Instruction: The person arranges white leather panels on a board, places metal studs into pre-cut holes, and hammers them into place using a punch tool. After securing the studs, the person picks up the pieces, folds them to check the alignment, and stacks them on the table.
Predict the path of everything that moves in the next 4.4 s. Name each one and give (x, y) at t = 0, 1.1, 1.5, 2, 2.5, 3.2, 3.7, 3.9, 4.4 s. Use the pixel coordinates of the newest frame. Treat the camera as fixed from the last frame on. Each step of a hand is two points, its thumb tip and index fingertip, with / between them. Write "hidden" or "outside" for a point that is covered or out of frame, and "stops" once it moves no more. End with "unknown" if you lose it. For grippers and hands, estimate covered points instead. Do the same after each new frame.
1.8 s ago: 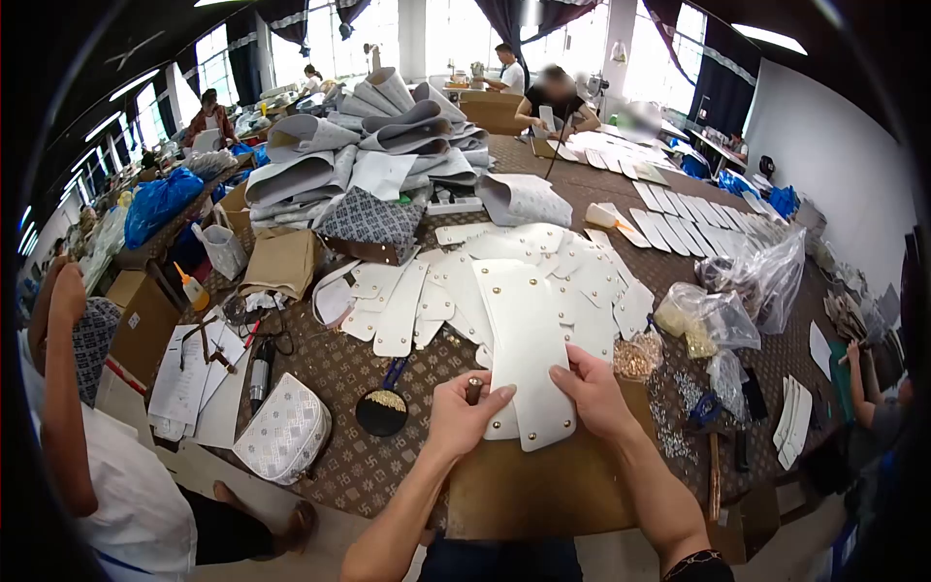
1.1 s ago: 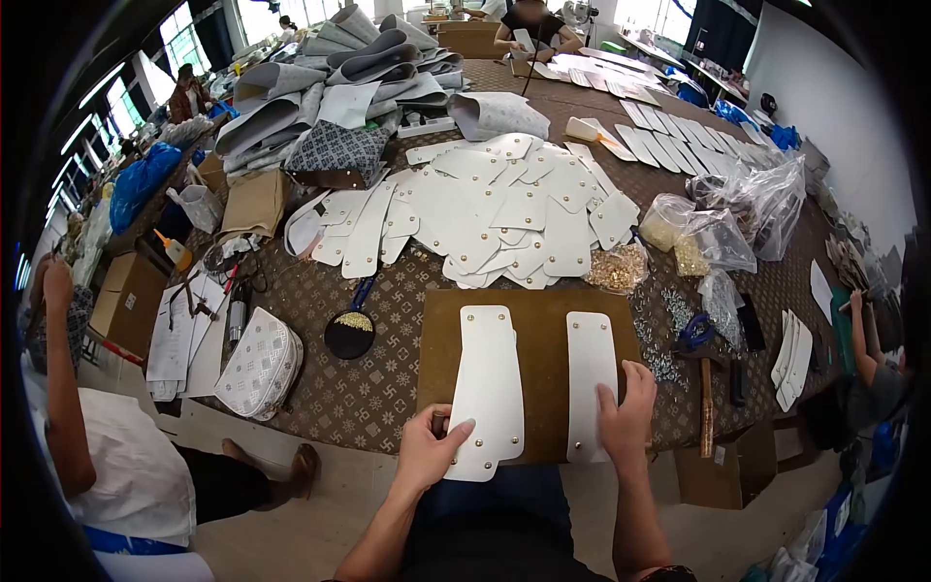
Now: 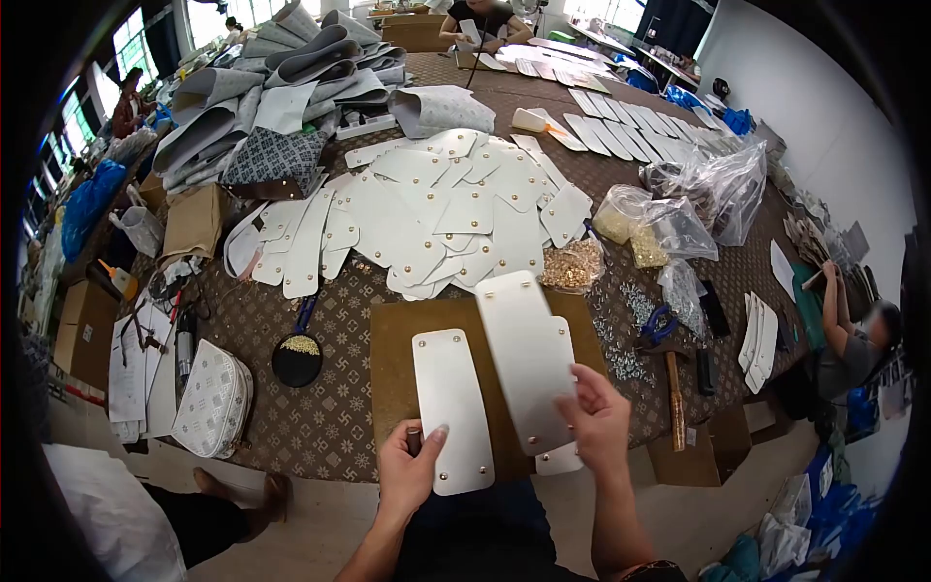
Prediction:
white studded leather panel: (563, 393) (559, 376) stops
white studded leather panel: (527, 362) (498, 386) (498, 386) (498, 386) (510, 384) stops
white studded leather panel: (452, 410) (430, 396) (429, 396) (430, 391) (455, 384) (456, 391) stops
white studded leather panel: hidden (390, 230) (386, 225) (371, 241) (380, 390) (398, 395) stops
small metal punch tool: (413, 439) (396, 414) (373, 255) (336, 257) (343, 421) (369, 432) hidden hidden hidden
left hand: (442, 430)/(440, 429) (423, 420)/(390, 389) (411, 244)/(378, 253) (357, 238)/(354, 245) (371, 420)/(364, 413) (389, 431)/(368, 413) (409, 444)/(385, 409) (413, 444)/(388, 409) (425, 457)/(397, 417)
right hand: (557, 401)/(566, 370) (573, 406)/(580, 382) (566, 409)/(584, 384) (402, 480)/(389, 434) (436, 471)/(427, 429) (466, 468)/(456, 426) (514, 475)/(512, 431) (517, 470)/(515, 432) (525, 464)/(526, 424)

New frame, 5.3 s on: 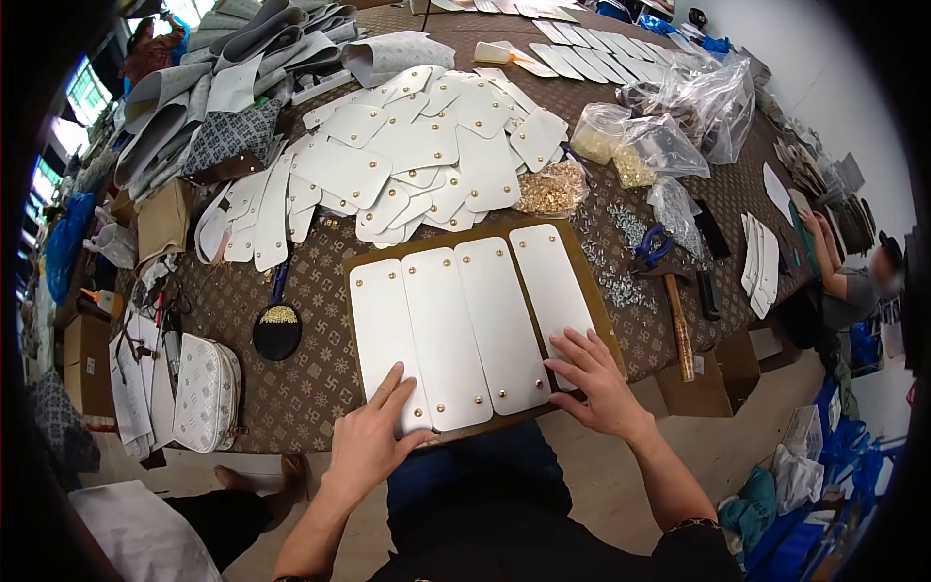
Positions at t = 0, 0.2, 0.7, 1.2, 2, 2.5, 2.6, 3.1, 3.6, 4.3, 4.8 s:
wooden-handled hammer: (676, 310) (676, 310) (676, 310) (676, 310) (673, 303) (683, 289) (652, 287) (508, 295) (505, 294) (384, 223) (485, 293)
small metal punch tool: hidden hidden hidden hidden hidden (311, 344) (313, 343) (336, 259) (341, 255) (350, 259) (376, 249)
left hand: (432, 440)/(409, 384) (436, 436)/(411, 381) (439, 431)/(417, 384) (420, 447)/(398, 388) (387, 396)/(367, 358) (324, 345)/(314, 320) (329, 344)/(326, 324) (348, 267)/(345, 252) (351, 266)/(350, 250) (355, 269)/(355, 258) (385, 261)/(388, 251)
right hand: (554, 398)/(551, 362) (554, 398)/(555, 356) (546, 399)/(544, 362) (560, 397)/(563, 350) (675, 330)/(696, 318) (668, 309)/(662, 310) (633, 313)/(630, 313) (491, 329)/(492, 327) (489, 328)/(489, 323) (359, 268)/(375, 262) (468, 325)/(470, 330)

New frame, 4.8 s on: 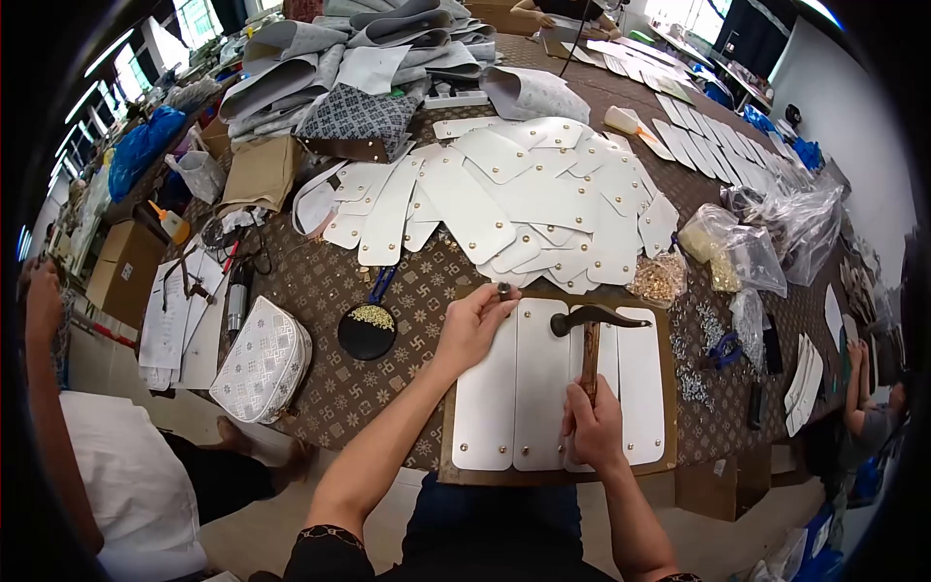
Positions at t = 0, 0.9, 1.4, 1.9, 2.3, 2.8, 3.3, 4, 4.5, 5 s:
wooden-handled hammer: (589, 361) (624, 360) (599, 310) (654, 357) (657, 313) (683, 355) (658, 350) (687, 335) (749, 350) (733, 358)
small metal punch tool: (503, 290) (529, 287) (534, 292) (570, 292) (574, 297) (590, 298) (594, 301) (621, 307) (645, 303) (656, 299)
left hand: (510, 304)/(513, 295) (537, 299)/(540, 294) (536, 307)/(538, 300) (572, 308)/(575, 303) (570, 309)/(572, 303) (593, 312)/(592, 306) (595, 315)/(594, 306) (623, 324)/(625, 317) (646, 315)/(645, 311) (660, 312)/(657, 306)
right hand: (571, 387)/(570, 392) (602, 389)/(601, 396) (594, 336)/(600, 340) (631, 388)/(628, 392) (633, 347)/(640, 346) (660, 385)/(656, 388) (637, 381)/(639, 382) (683, 360)/(680, 367) (716, 383)/(711, 385) (700, 385)/(693, 393)

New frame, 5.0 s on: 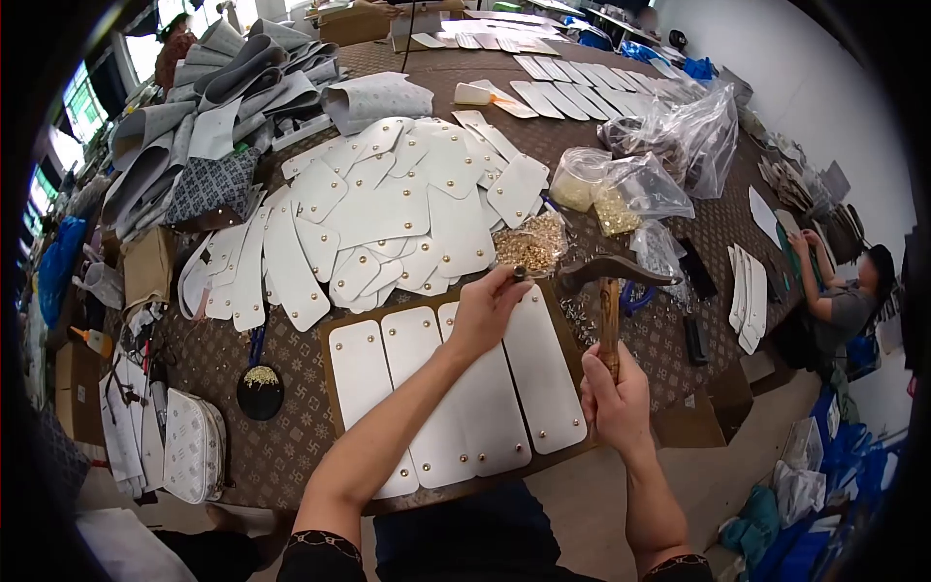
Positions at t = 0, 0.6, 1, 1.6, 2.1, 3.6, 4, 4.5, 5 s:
wooden-handled hammer: (610, 323) (580, 298) (575, 410) (493, 510) (488, 470) (493, 494) (526, 439) (544, 431) (508, 492)
small metal punch tool: (519, 274) (538, 281) (416, 358) (352, 477) (367, 475) (422, 463) (437, 457) (462, 448) (459, 455)
left hand: (527, 287)/(524, 280) (549, 290)/(543, 286) (425, 374)/(427, 356) (363, 484)/(358, 470) (380, 482)/(375, 467) (428, 474)/(426, 457) (446, 466)/(447, 448) (468, 459)/(471, 444) (470, 474)/(472, 460)
right hand: (585, 359)/(583, 368) (610, 318)/(607, 319) (562, 442)/(557, 442) (466, 564)/(471, 545) (476, 517)/(478, 513) (489, 534)/(501, 525) (505, 466)/(499, 467) (525, 459)/(523, 458) (512, 529)/(521, 521)

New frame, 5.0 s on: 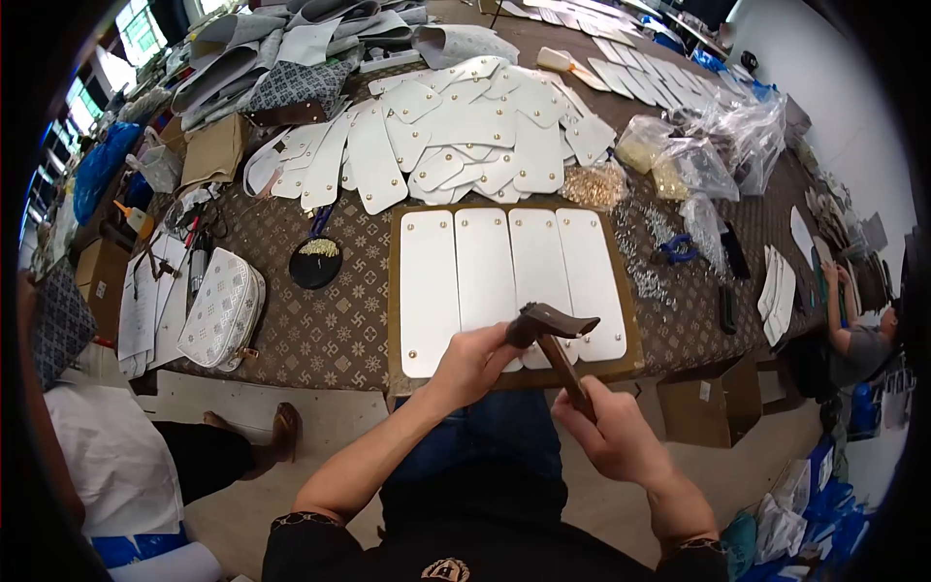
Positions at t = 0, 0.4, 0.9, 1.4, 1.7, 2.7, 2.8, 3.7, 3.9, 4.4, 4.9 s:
wooden-handled hammer: (563, 367) (627, 362) (641, 365) (670, 363) (802, 439) (672, 370) (713, 367) (706, 360) (685, 347) (508, 270) (481, 242)
small metal punch tool: (514, 336) (535, 324) (547, 332) (587, 325) (588, 327) (610, 325) (616, 320) (648, 320) (639, 306) (383, 201) (405, 202)
left hand: (520, 358)/(524, 343) (538, 337)/(545, 327) (545, 343)/(553, 332) (585, 340)/(593, 330) (588, 337)/(595, 326) (608, 340)/(613, 329) (618, 336)/(623, 325) (645, 334)/(646, 315) (638, 321)/(638, 304) (395, 207)/(398, 196) (412, 212)/(414, 205)
right hand: (560, 409)/(568, 405) (606, 399)/(606, 403) (609, 402)/(617, 402) (655, 398)/(648, 401) (703, 421)/(700, 415) (647, 412)/(650, 419) (691, 394)/(683, 397) (682, 379)/(671, 385) (668, 366)/(654, 372) (490, 302)/(490, 304) (474, 272)/(479, 280)

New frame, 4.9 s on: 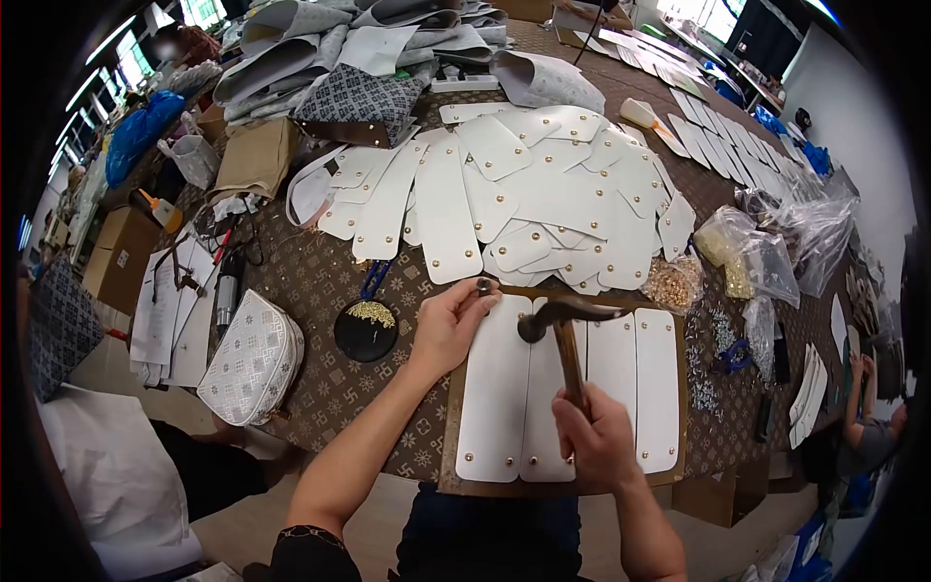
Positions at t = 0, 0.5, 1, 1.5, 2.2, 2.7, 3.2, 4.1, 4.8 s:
wooden-handled hammer: (570, 367) (574, 332) (680, 322) (634, 354) (644, 353) (809, 352) (693, 355) (718, 359) (708, 364)
small metal punch tool: (483, 287) (489, 286) (529, 291) (545, 290) (559, 293) (594, 298) (616, 295) (647, 302) (650, 304)
left hand: (490, 301)/(492, 291) (492, 301)/(493, 291) (534, 307)/(536, 296) (550, 304)/(555, 294) (561, 304)/(567, 296) (597, 314)/(597, 304) (617, 308)/(620, 302) (649, 316)/(651, 310) (647, 323)/(649, 312)
right hand: (559, 402)/(559, 405) (554, 371)/(556, 384) (645, 378)/(634, 384) (613, 387)/(608, 397) (626, 383)/(619, 396) (756, 390)/(741, 394) (674, 387)/(662, 398) (705, 391)/(691, 400) (691, 398)/(681, 409)

